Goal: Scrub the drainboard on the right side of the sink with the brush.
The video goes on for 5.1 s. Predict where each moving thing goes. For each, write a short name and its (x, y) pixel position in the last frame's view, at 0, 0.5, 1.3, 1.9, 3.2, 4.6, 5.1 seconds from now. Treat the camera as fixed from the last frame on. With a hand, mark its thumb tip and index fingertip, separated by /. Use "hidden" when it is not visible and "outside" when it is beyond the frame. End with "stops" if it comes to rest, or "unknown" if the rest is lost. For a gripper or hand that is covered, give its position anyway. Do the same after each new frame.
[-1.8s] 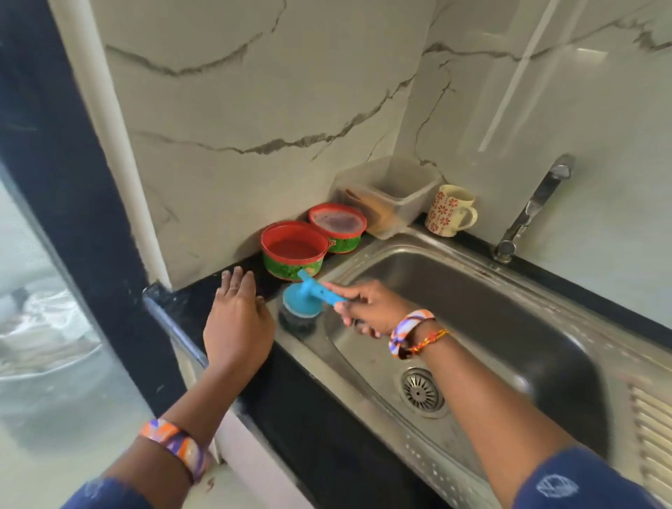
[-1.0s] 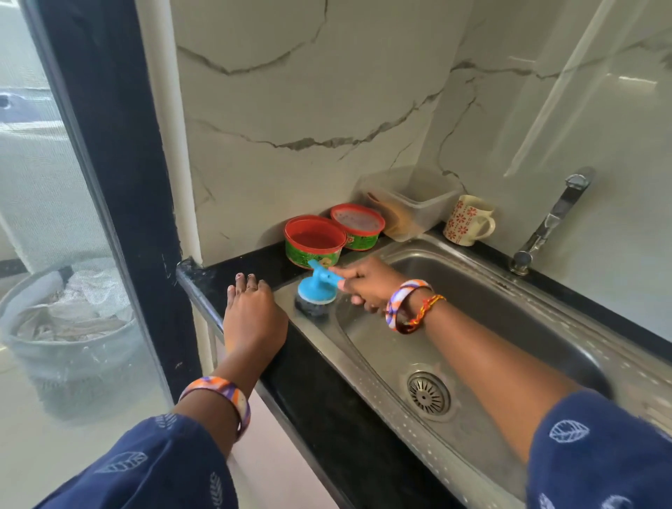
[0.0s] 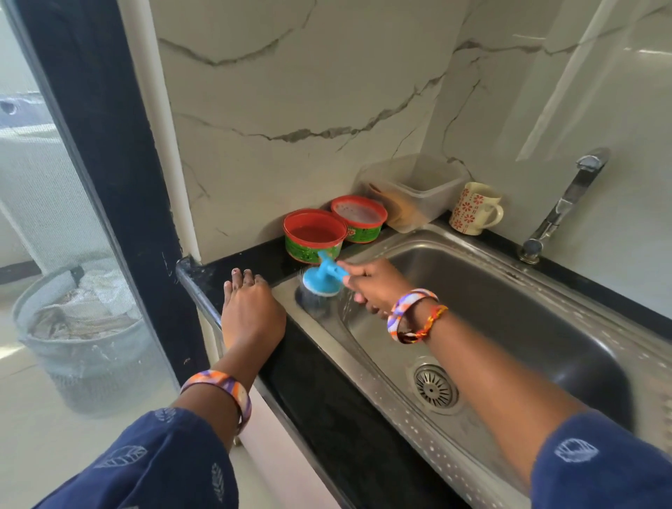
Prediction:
blue scrub brush: (326, 277) (325, 291) (330, 304) (407, 234) (437, 228) (429, 228) (510, 263)
left hand: (263, 288)/(253, 262) (253, 292)/(242, 268) (255, 289)/(238, 266) (265, 301)/(260, 278) (324, 256)/(306, 264) (394, 190)/(397, 185) (395, 200)/(401, 190)
right hand: (352, 270)/(346, 258) (358, 285)/(344, 268) (351, 302)/(335, 281) (416, 238)/(412, 236) (447, 230)/(447, 224) (439, 231)/(440, 226) (534, 275)/(537, 278)

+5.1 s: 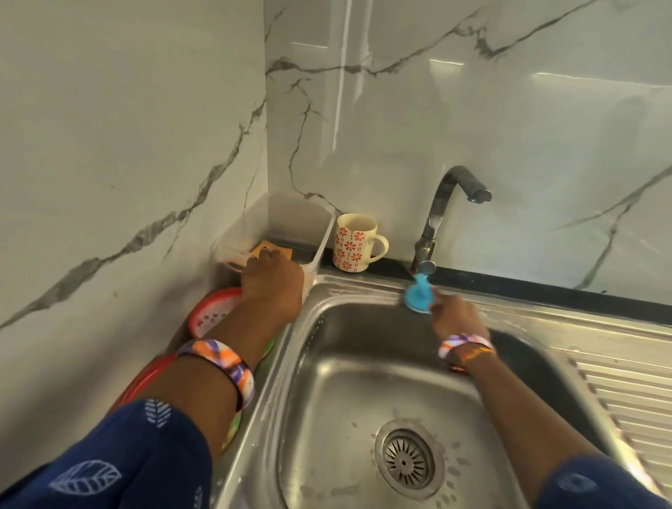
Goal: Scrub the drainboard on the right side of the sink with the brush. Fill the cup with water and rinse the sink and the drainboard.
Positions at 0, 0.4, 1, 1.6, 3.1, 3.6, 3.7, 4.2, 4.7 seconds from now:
blue scrub brush: (420, 294) (404, 293) (540, 321) (331, 301) outside hidden hidden hidden hidden
cream mug with red flowers: (355, 242) (355, 242) (355, 242) (355, 242) (355, 242) (355, 242) (355, 242) (358, 255) (418, 300)
left hand: (286, 287)/(283, 265) (308, 341)/(307, 322) (302, 397)/(296, 383) (255, 458)/(243, 437) outside (373, 304)/(359, 285) (380, 275)/(370, 267) (384, 223)/(379, 229) (461, 246)/(439, 251)
right hand: (450, 303)/(447, 299) (406, 301)/(403, 301) (555, 327)/(550, 322) (344, 308)/(337, 300) outside (363, 285)/(350, 284) (375, 250)/(367, 249) (366, 233)/(369, 249) (438, 266)/(432, 280)

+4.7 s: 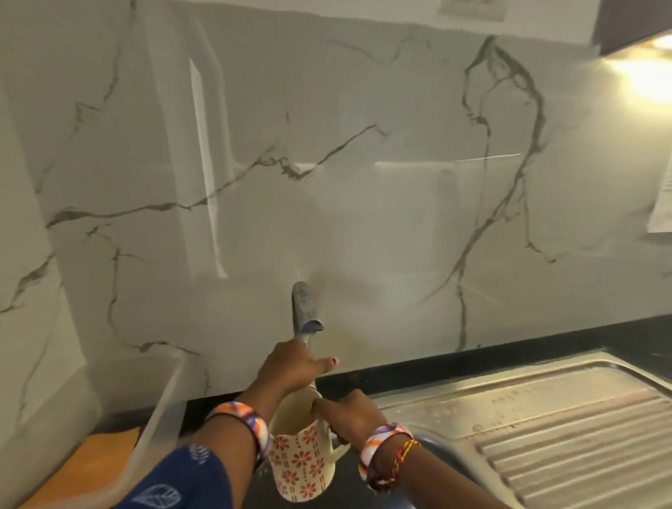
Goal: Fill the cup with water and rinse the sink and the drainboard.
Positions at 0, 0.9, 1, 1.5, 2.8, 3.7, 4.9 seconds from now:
cream mug with red flowers: (300, 451) (323, 479) (321, 491) outside outside outside outside
left hand: (334, 360)/(315, 370) (285, 394)/(291, 408) (285, 393)/(291, 408) (286, 393)/(290, 405) (283, 395)/(289, 404) (282, 397)/(289, 405) (302, 386)/(300, 381)
right hand: (311, 399)/(312, 415) (342, 450)/(336, 467) (341, 463)/(340, 493) (333, 489)/outside (330, 501)/outside outside (334, 491)/outside

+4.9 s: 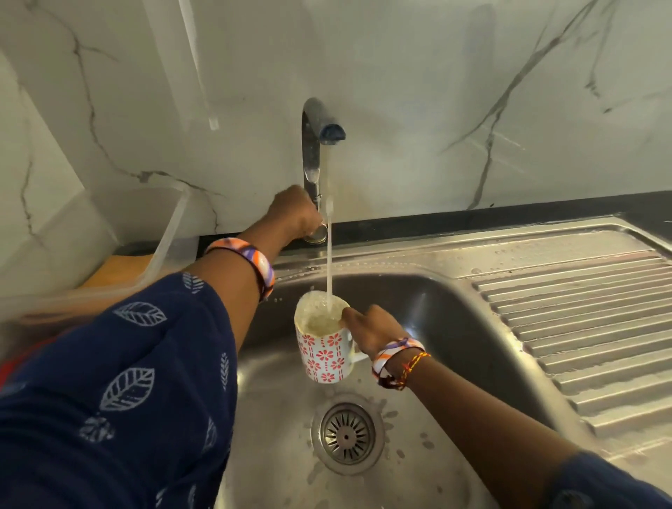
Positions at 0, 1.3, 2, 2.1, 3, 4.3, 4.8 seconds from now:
cream mug with red flowers: (324, 338) outside outside outside outside (663, 204) (590, 194)
left hand: (312, 221)/(309, 219) outside outside outside outside (606, 254)/(578, 231) (517, 252)/(480, 229)
right hand: (342, 306)/(346, 334) outside outside outside outside (645, 186)/(667, 190) (573, 178)/(581, 175)

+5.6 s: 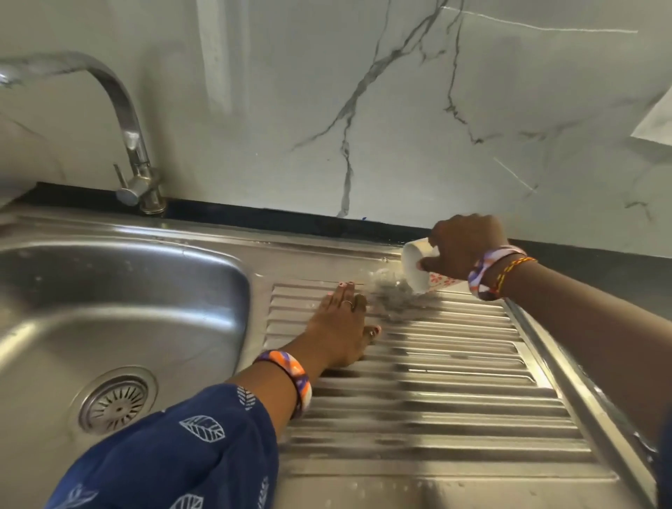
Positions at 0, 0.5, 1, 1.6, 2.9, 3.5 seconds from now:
cream mug with red flowers: (430, 265) (287, 257) (124, 259) (61, 270) (129, 324) (120, 328)
chrome tap handle: (126, 191) (126, 191) (122, 195) (123, 195) (117, 193) (112, 193)
left hand: (373, 325)/(362, 287) (262, 320)/(250, 279) (113, 166)/(108, 187) (113, 194)/(110, 201) (121, 191)/(106, 199) (121, 191)/(110, 200)
right hand: (406, 251)/(424, 235) (265, 241)/(289, 223) (124, 215)/(145, 240) (91, 244)/(82, 268) (149, 313)/(153, 334) (140, 314)/(141, 336)

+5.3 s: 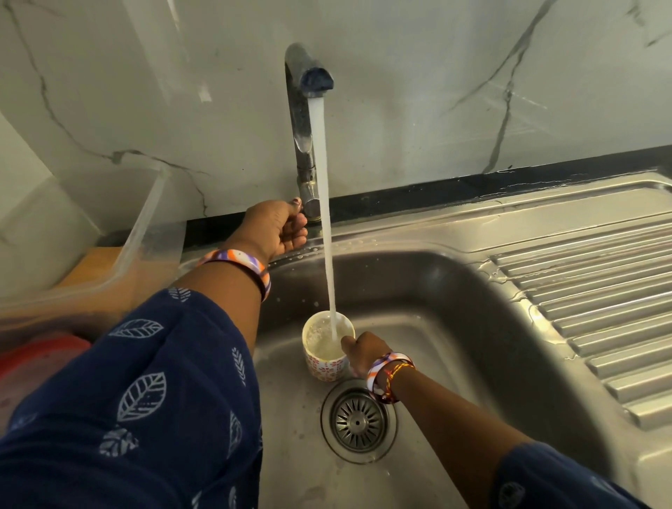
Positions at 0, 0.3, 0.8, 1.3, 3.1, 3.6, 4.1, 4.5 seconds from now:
cream mug with red flowers: (328, 346) (326, 345) (515, 240) outside hidden hidden outside outside
right hand: (345, 338)/(352, 352) (341, 331)/(348, 345) (554, 179)/(584, 222) outside unknown

